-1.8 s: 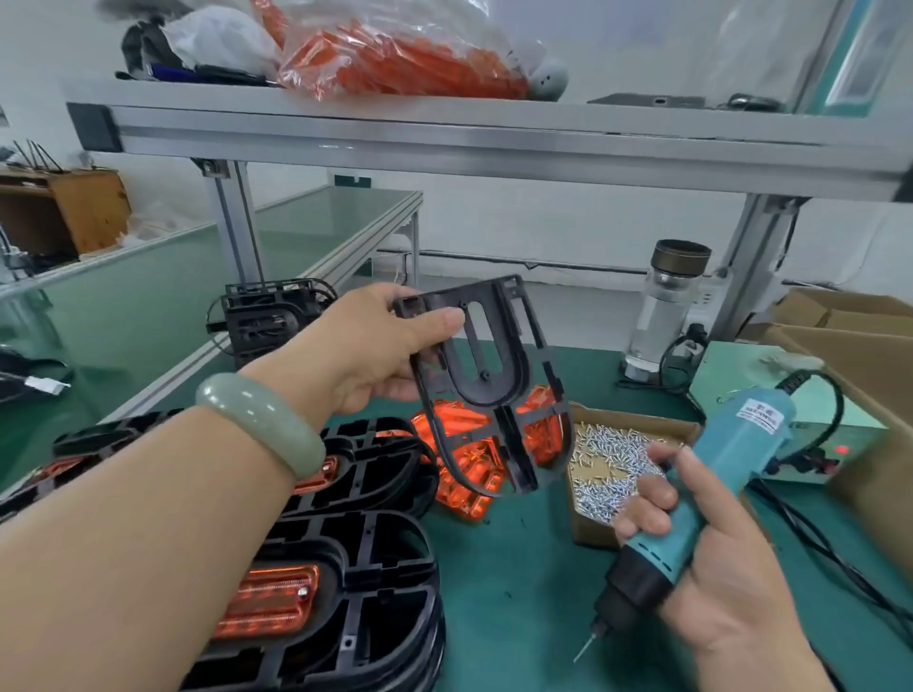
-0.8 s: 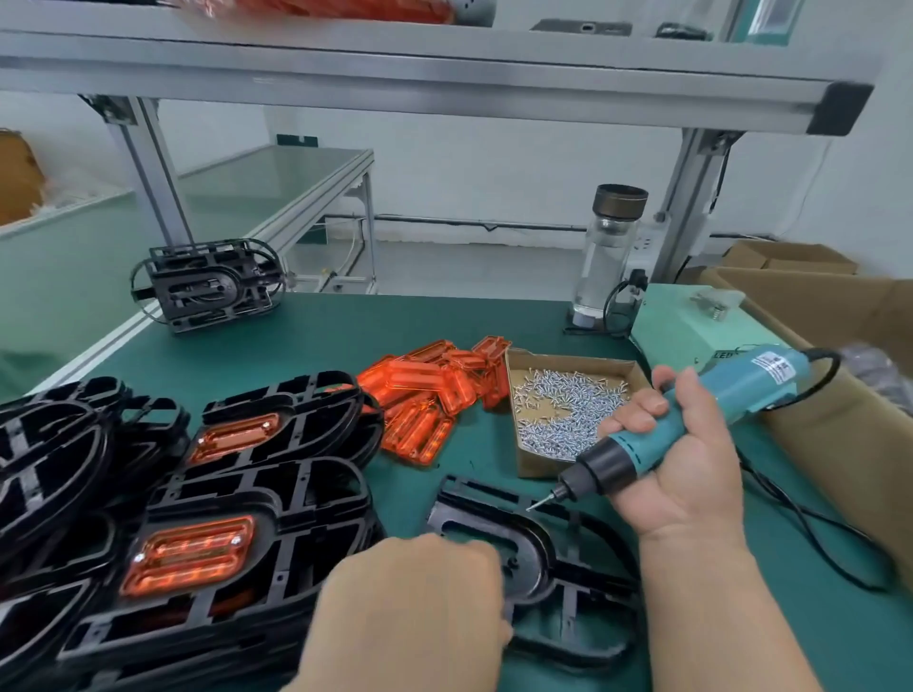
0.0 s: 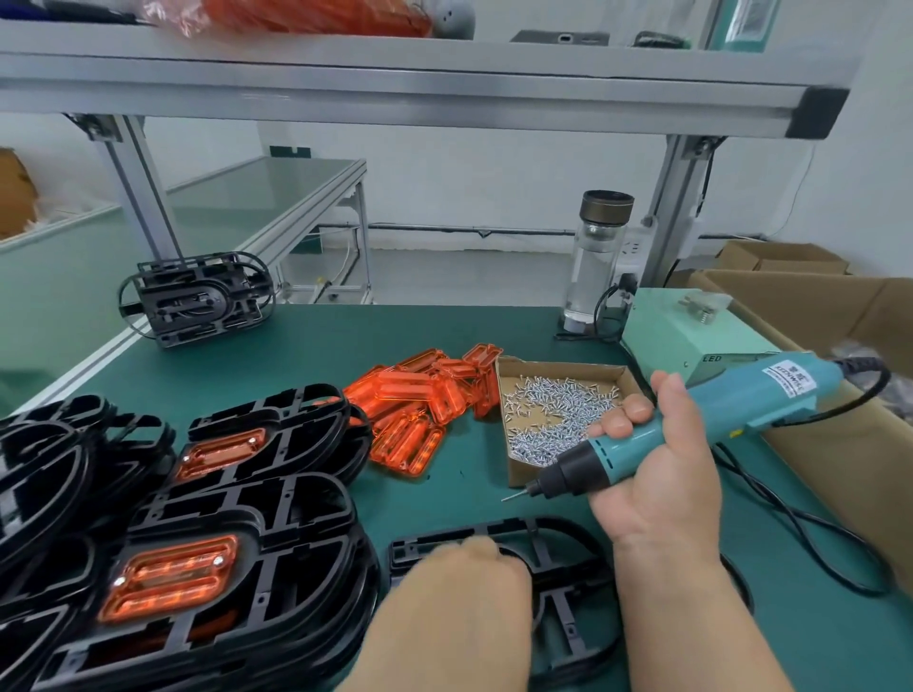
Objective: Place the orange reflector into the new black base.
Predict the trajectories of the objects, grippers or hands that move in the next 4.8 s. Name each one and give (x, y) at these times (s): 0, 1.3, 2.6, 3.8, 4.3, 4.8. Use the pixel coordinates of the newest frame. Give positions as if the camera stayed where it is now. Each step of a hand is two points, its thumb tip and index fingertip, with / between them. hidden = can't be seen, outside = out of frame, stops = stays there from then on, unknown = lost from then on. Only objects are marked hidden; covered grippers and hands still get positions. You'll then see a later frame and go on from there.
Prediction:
black plastic base: (506, 599) (518, 611) (518, 611) (518, 611) (523, 612) (528, 614)
orange reflector: (407, 442) hidden (510, 529) (484, 605) (494, 606) (504, 607)
left hand: (510, 585)/(514, 553) (480, 420)/(471, 412) (561, 592)/(558, 484) (532, 653)/(513, 567) unknown
right hand: (661, 369)/(654, 383) (649, 375)/(650, 395) stops

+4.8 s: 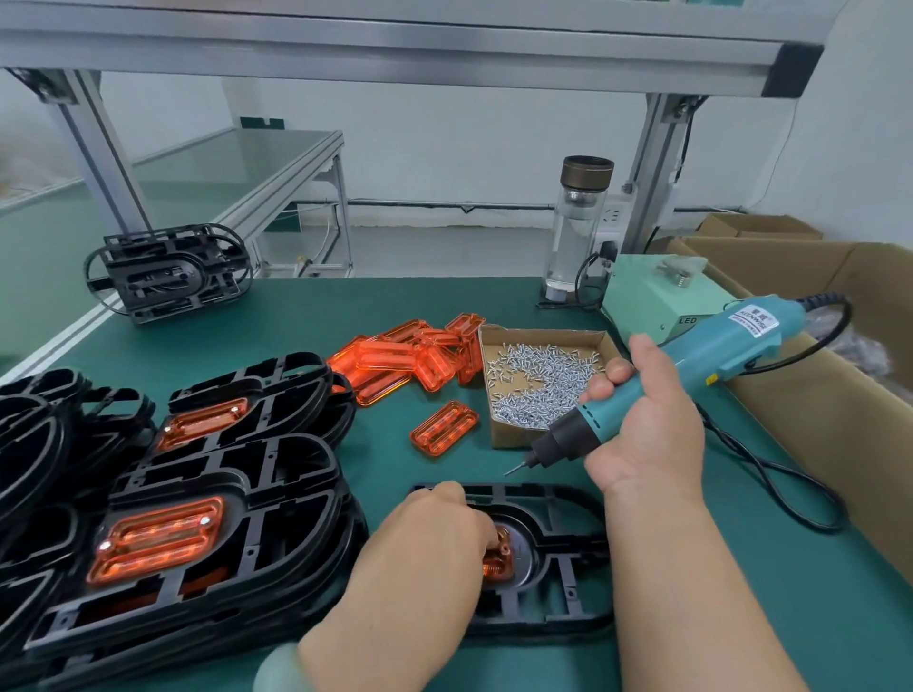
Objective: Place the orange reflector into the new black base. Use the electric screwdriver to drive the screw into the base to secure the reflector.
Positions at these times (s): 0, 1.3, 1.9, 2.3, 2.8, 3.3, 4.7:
teal electric screwdriver: (668, 381) (664, 381) (656, 383) (654, 393) (678, 420) stops
left hand: (461, 521)/(488, 515) (519, 382)/(521, 384) (524, 371)/(536, 358) (478, 451)/(488, 441) (467, 460)/(464, 446) (488, 459)/(498, 467) (473, 461)/(491, 460)
right hand: (625, 333)/(631, 351) (626, 337)/(632, 351) (622, 333)/(626, 347) (633, 339)/(635, 357) (667, 361)/(663, 373) (673, 361)/(664, 373) (666, 360)/(662, 362)

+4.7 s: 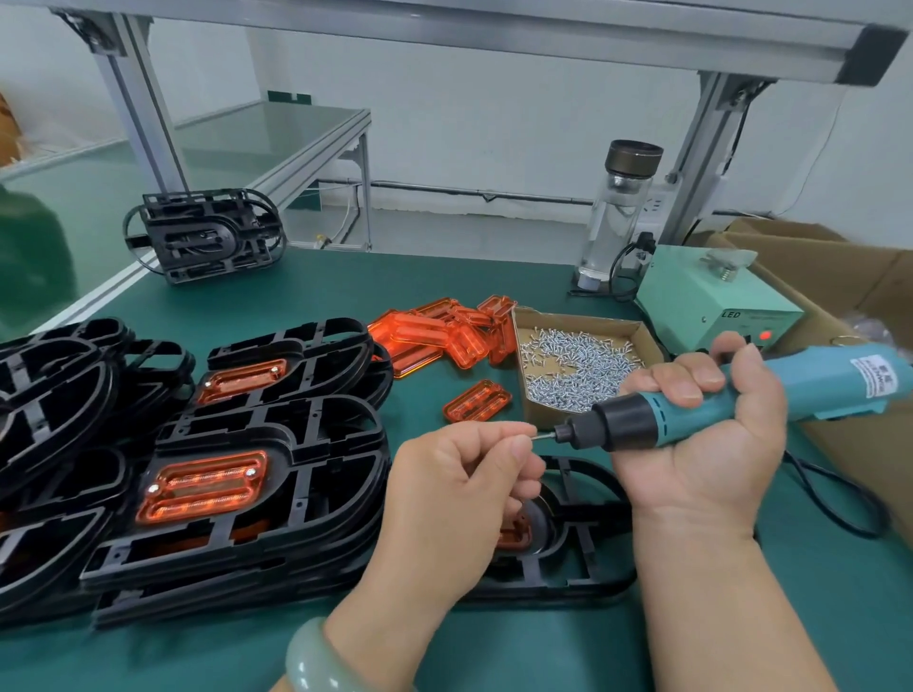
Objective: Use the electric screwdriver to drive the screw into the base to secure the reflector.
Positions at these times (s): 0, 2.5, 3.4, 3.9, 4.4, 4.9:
teal electric screwdriver: (735, 404) hidden (594, 320) (765, 335) (743, 363) (724, 365)
orange reflector: (511, 534) hidden (497, 518) (507, 524) (519, 531) (519, 531)
small silver screw: (536, 437) hidden (520, 518) (520, 504) hidden hidden

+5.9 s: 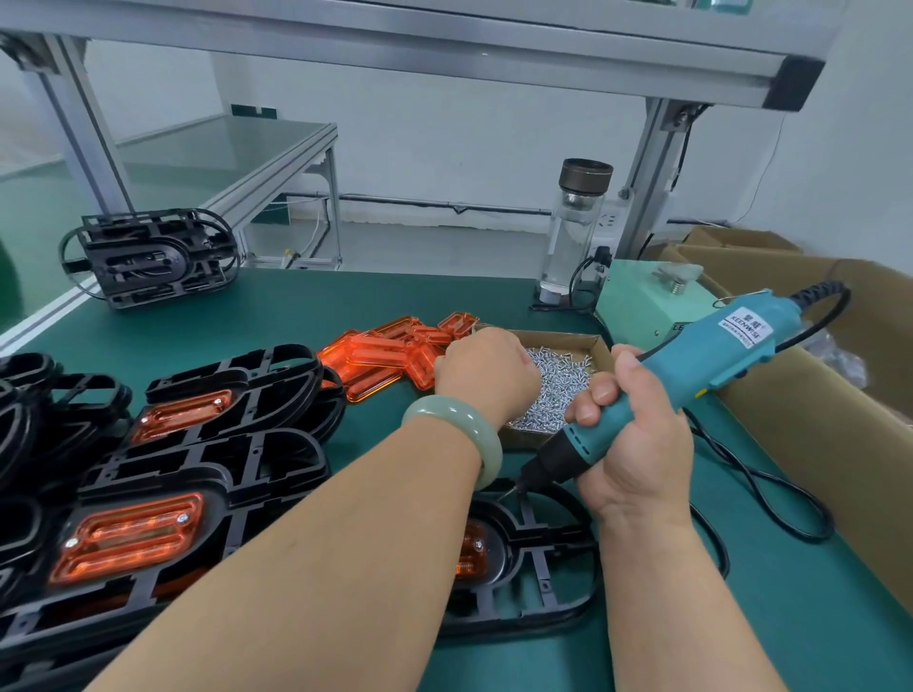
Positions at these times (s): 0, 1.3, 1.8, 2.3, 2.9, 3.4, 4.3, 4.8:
teal electric screwdriver: (659, 388) (673, 418) (667, 415) (664, 414) (679, 412) (640, 404) (583, 383) (471, 353)
black plastic base: (492, 556) (492, 556) (492, 556) (492, 556) (488, 555) (509, 549) stops
orange reflector: (469, 552) (469, 552) (469, 552) (469, 552) (454, 541) (464, 539) stops
small silver screw: hidden (492, 461) (498, 461) (493, 461) (487, 462) (450, 504) (423, 544) (414, 549)
left hand: (518, 354)/(521, 367) (482, 445)/(491, 459) (490, 451)/(500, 468) (499, 450)/(506, 463) (513, 562)/(500, 531) outside/(506, 624) (482, 670)/(494, 627) (480, 677)/(486, 629)
right hand: (617, 354)/(614, 353) (670, 364)/(667, 370) (662, 363)/(658, 370) (653, 361)/(650, 366) (659, 359)/(660, 365) (602, 359)/(605, 360) (504, 378)/(514, 370) (390, 400)/(390, 371)

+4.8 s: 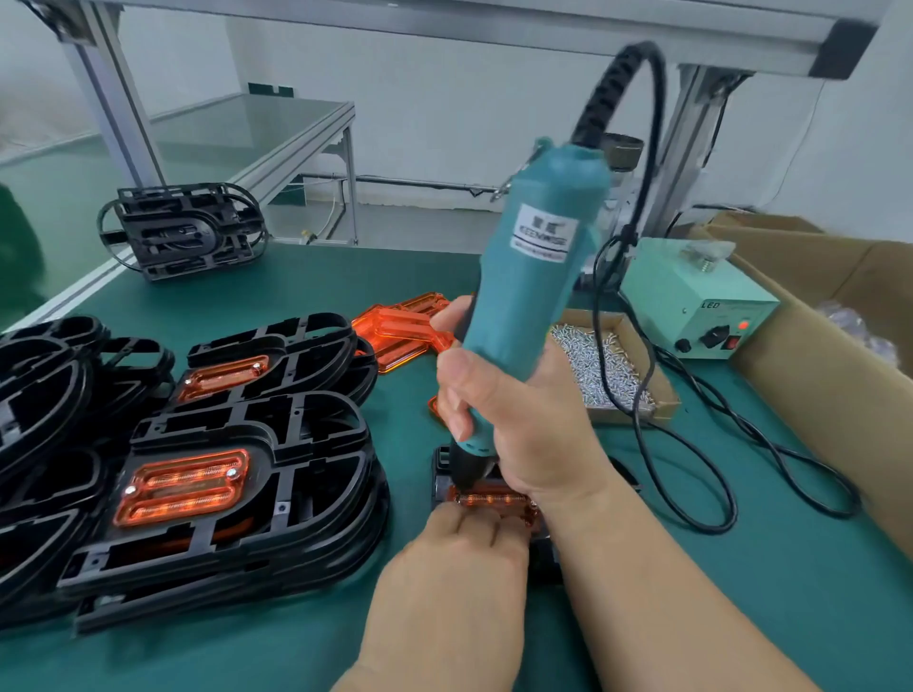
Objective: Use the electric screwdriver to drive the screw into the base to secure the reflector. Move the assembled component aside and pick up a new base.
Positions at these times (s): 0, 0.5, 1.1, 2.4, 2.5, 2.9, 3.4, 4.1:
teal electric screwdriver: (514, 314) (515, 310) (520, 321) (665, 325) (676, 338) (702, 362) (711, 377) (701, 377)
black plastic base: (531, 514) (533, 514) (530, 513) (538, 512) (539, 513) (540, 513) (538, 468) (394, 363)
orange reflector: (492, 504) (494, 502) (493, 502) (496, 506) (496, 505) (491, 481) (484, 450) hidden
left hand: (509, 629)/(515, 584) (492, 569)/(509, 582) (507, 642)/(515, 587) outside/(503, 615) (546, 645)/(515, 569) (583, 554)/(555, 463) (555, 588)/(542, 570) (426, 386)/(432, 334)
right hand: (434, 358)/(435, 329) (441, 346)/(453, 340) (438, 362)/(455, 350) (593, 289)/(596, 285) (634, 296)/(626, 295) (708, 306)/(695, 315) (728, 321)/(714, 333) (725, 329)/(706, 337)

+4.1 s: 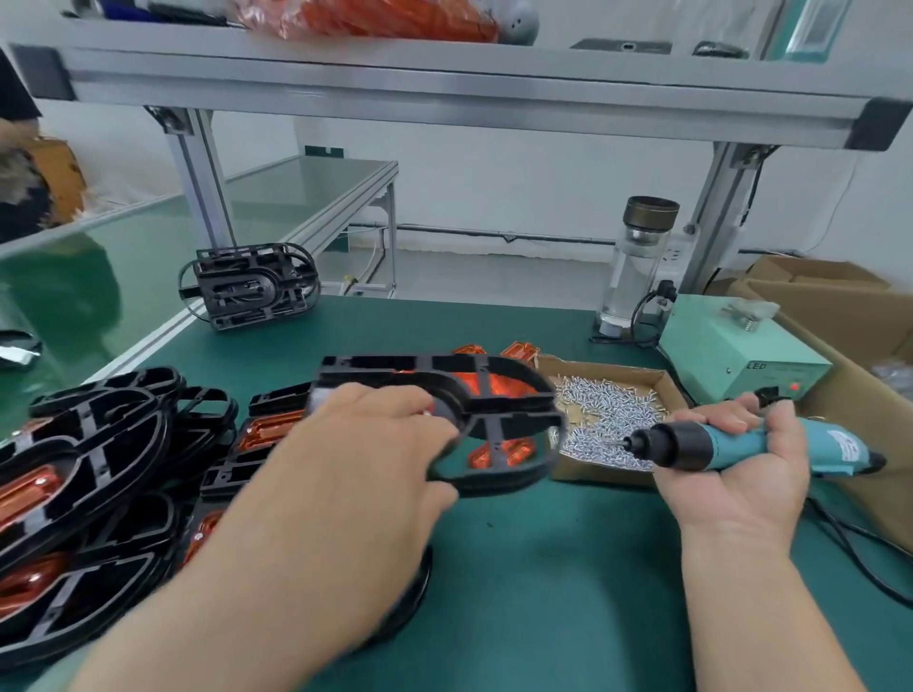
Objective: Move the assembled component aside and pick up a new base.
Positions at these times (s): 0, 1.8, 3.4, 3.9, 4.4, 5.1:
teal electric screwdriver: (749, 445) hidden hidden hidden (741, 426) (748, 432)
black plastic base: (439, 421) (296, 447) stops
black plastic base: (250, 287) hidden hidden hidden (557, 571) (539, 563)

